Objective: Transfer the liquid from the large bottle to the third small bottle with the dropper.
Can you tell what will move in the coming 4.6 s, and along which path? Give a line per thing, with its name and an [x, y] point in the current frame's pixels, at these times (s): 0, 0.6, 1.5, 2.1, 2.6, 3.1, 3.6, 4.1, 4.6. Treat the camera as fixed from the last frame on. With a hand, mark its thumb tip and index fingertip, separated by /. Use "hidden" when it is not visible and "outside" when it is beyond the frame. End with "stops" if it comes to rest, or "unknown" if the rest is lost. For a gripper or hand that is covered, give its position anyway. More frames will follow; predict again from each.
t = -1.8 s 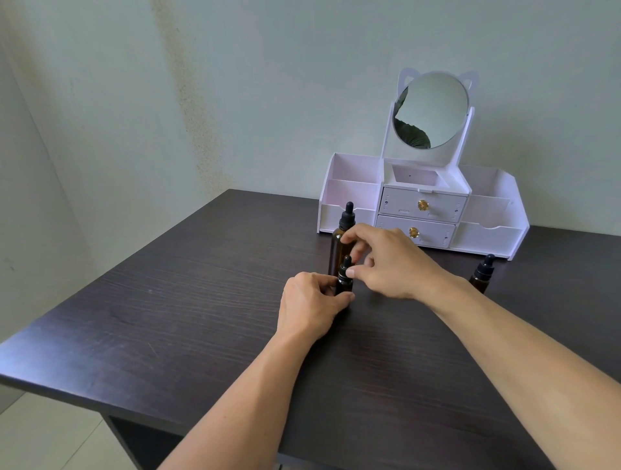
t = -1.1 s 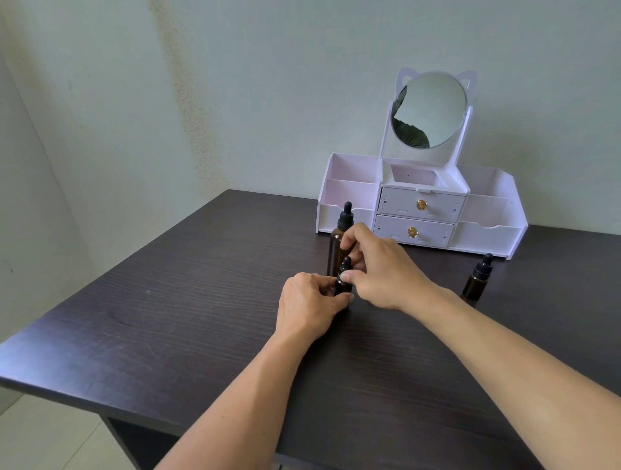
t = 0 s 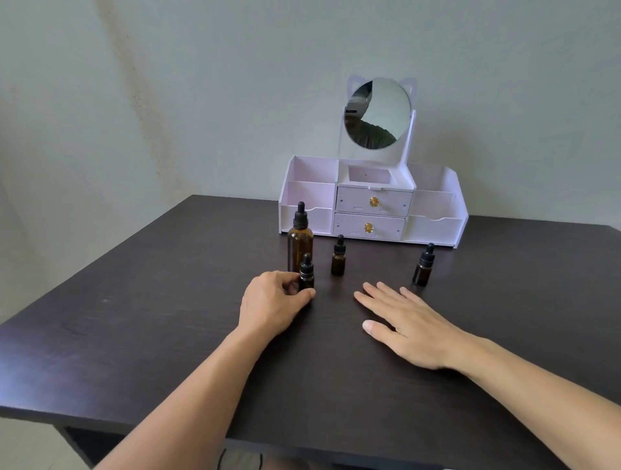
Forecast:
small amber dropper bottle: [307, 277] [384, 274] [385, 256] stops
small amber glass bottle: [422, 271] [422, 271] [422, 271] [426, 273] [370, 289] [321, 283] [318, 288] stops
short black-capped dropper: [428, 255] [428, 255] [428, 255] [430, 260] [372, 275] [321, 269] stops
left hand: [313, 285]/[302, 279] [389, 282]/[377, 270] [417, 280]/[405, 272] [437, 273]/[422, 264] [379, 292]/[363, 279] [329, 288]/[316, 277] [324, 291]/[313, 303] [325, 290]/[319, 288] [324, 292]/[316, 284]
right hand: [366, 321]/[354, 289] [453, 325]/[446, 293] [450, 285]/[453, 265] [451, 284]/[453, 266] [417, 318]/[409, 291] [355, 291]/[348, 277] [305, 275]/[315, 269] [330, 272]/[304, 267] [333, 269]/[304, 263]

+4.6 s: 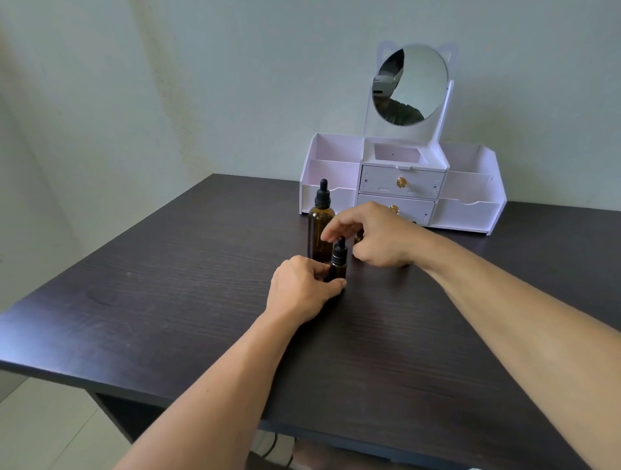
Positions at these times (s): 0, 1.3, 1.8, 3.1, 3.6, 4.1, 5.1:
small amber glass bottle: [338, 270] [333, 266] [335, 266] [330, 263] stops
short black-capped dropper: [340, 251] [391, 260] [384, 261] stops
long black-capped glass dropper: [322, 197] [322, 197] [322, 197] [322, 198] [327, 169] [340, 148] [337, 197]
left hand: [343, 275]/[335, 266] [339, 271]/[331, 262] [348, 269]/[330, 261] [338, 264]/[321, 251] [344, 256]/[318, 236] [335, 252]/[324, 240] [335, 254]/[324, 242]
right hand: [354, 250]/[323, 243] [387, 262]/[392, 258] [377, 266]/[390, 259] [316, 179]/[317, 186] [324, 151]/[320, 160] [336, 125]/[334, 134] [330, 177]/[329, 183]

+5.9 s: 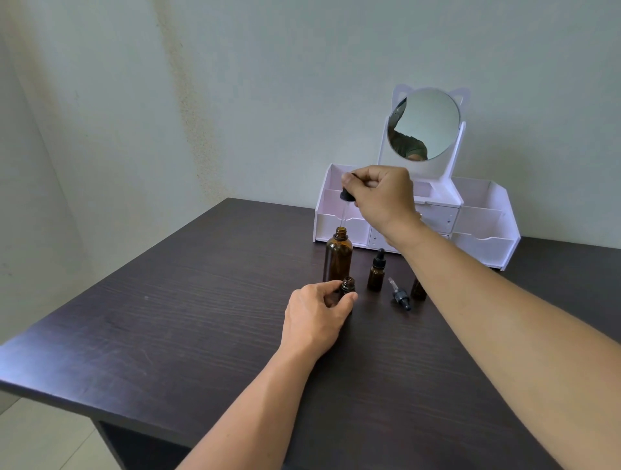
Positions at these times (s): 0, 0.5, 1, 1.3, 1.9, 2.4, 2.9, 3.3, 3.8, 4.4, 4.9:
long black-capped glass dropper: [348, 195] [342, 222] [339, 232] [339, 232] [355, 176] [362, 214] [360, 230] [361, 230] [370, 184] [348, 202] [343, 223]
right hand: [345, 177]/[342, 184] [345, 206]/[336, 212] [340, 212]/[333, 220] [337, 213]/[332, 221] [356, 156]/[354, 164] [359, 194]/[357, 202] [357, 210]/[356, 219] [358, 210]/[356, 219] [371, 162]/[369, 169] [348, 184]/[346, 190] [343, 204]/[340, 213]

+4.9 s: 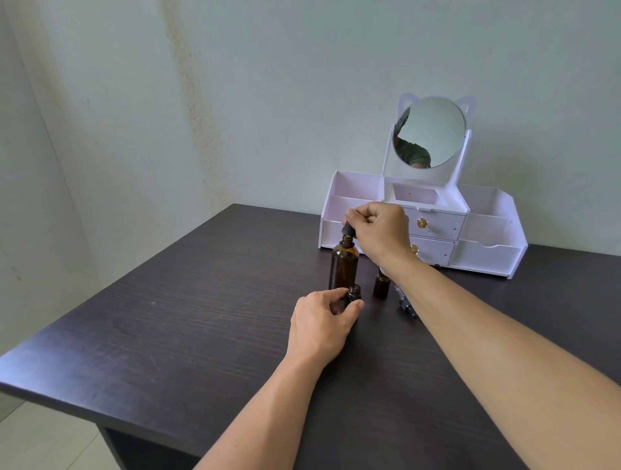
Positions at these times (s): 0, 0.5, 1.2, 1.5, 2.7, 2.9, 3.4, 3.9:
long black-capped glass dropper: [349, 230] [346, 238] [348, 238] [352, 216] [368, 231] [370, 233] [369, 233] [375, 194]
right hand: [349, 211]/[347, 220] [339, 219]/[341, 226] [344, 219]/[343, 225] [351, 198]/[350, 205] [362, 210]/[364, 214] [365, 211]/[366, 220] [363, 212]/[364, 219] [372, 173]/[373, 180]

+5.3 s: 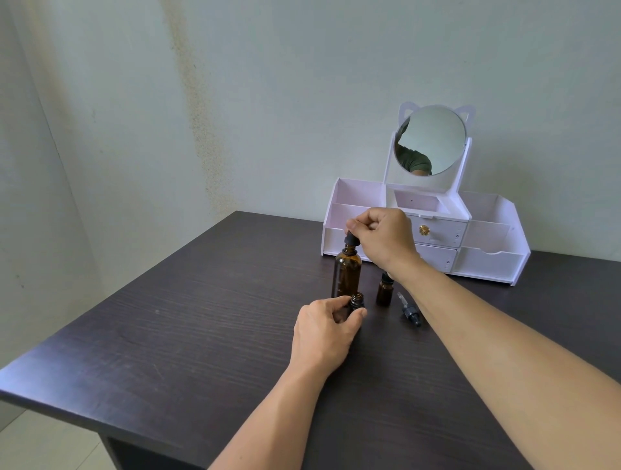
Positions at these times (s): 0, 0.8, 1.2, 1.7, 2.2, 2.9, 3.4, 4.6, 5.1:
long black-capped glass dropper: [352, 239] [350, 245] [368, 201] [378, 217] [371, 243] [370, 246] [372, 248] [353, 223] [360, 211]
right hand: [348, 221]/[348, 229] [346, 226]/[347, 230] [368, 183]/[367, 190] [374, 197]/[374, 204] [365, 223]/[368, 231] [364, 226]/[368, 233] [364, 227]/[368, 232] [348, 206]/[349, 215] [359, 193]/[359, 200]

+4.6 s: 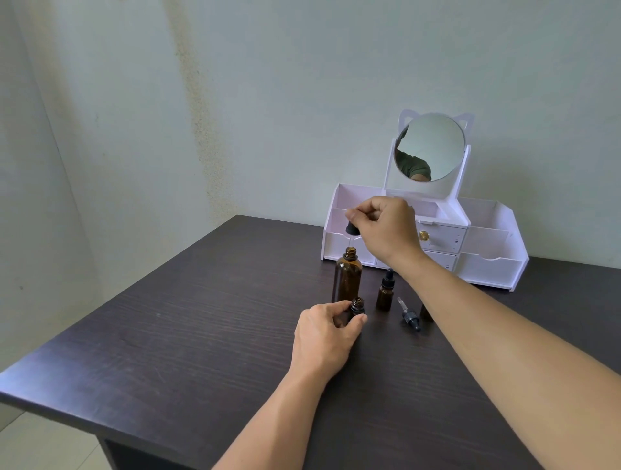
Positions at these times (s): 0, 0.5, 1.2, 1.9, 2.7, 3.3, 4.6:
short black-capped dropper: [410, 317] [410, 317] [410, 317] [410, 317] [410, 317] [410, 317] [396, 290]
long black-capped glass dropper: [353, 229] [361, 217] [379, 237] [376, 248] [362, 218] [351, 250] [351, 250]
left hand: [363, 308]/[350, 290] [363, 307]/[347, 288] [363, 307]/[348, 291] [363, 308]/[350, 292] [363, 307]/[346, 288] [362, 307]/[344, 288] [367, 321]/[350, 302]
right hand: [349, 211]/[350, 220] [360, 199]/[360, 206] [375, 219]/[375, 225] [370, 228]/[372, 235] [360, 199]/[360, 206] [351, 224]/[360, 227] [399, 294]/[391, 278]

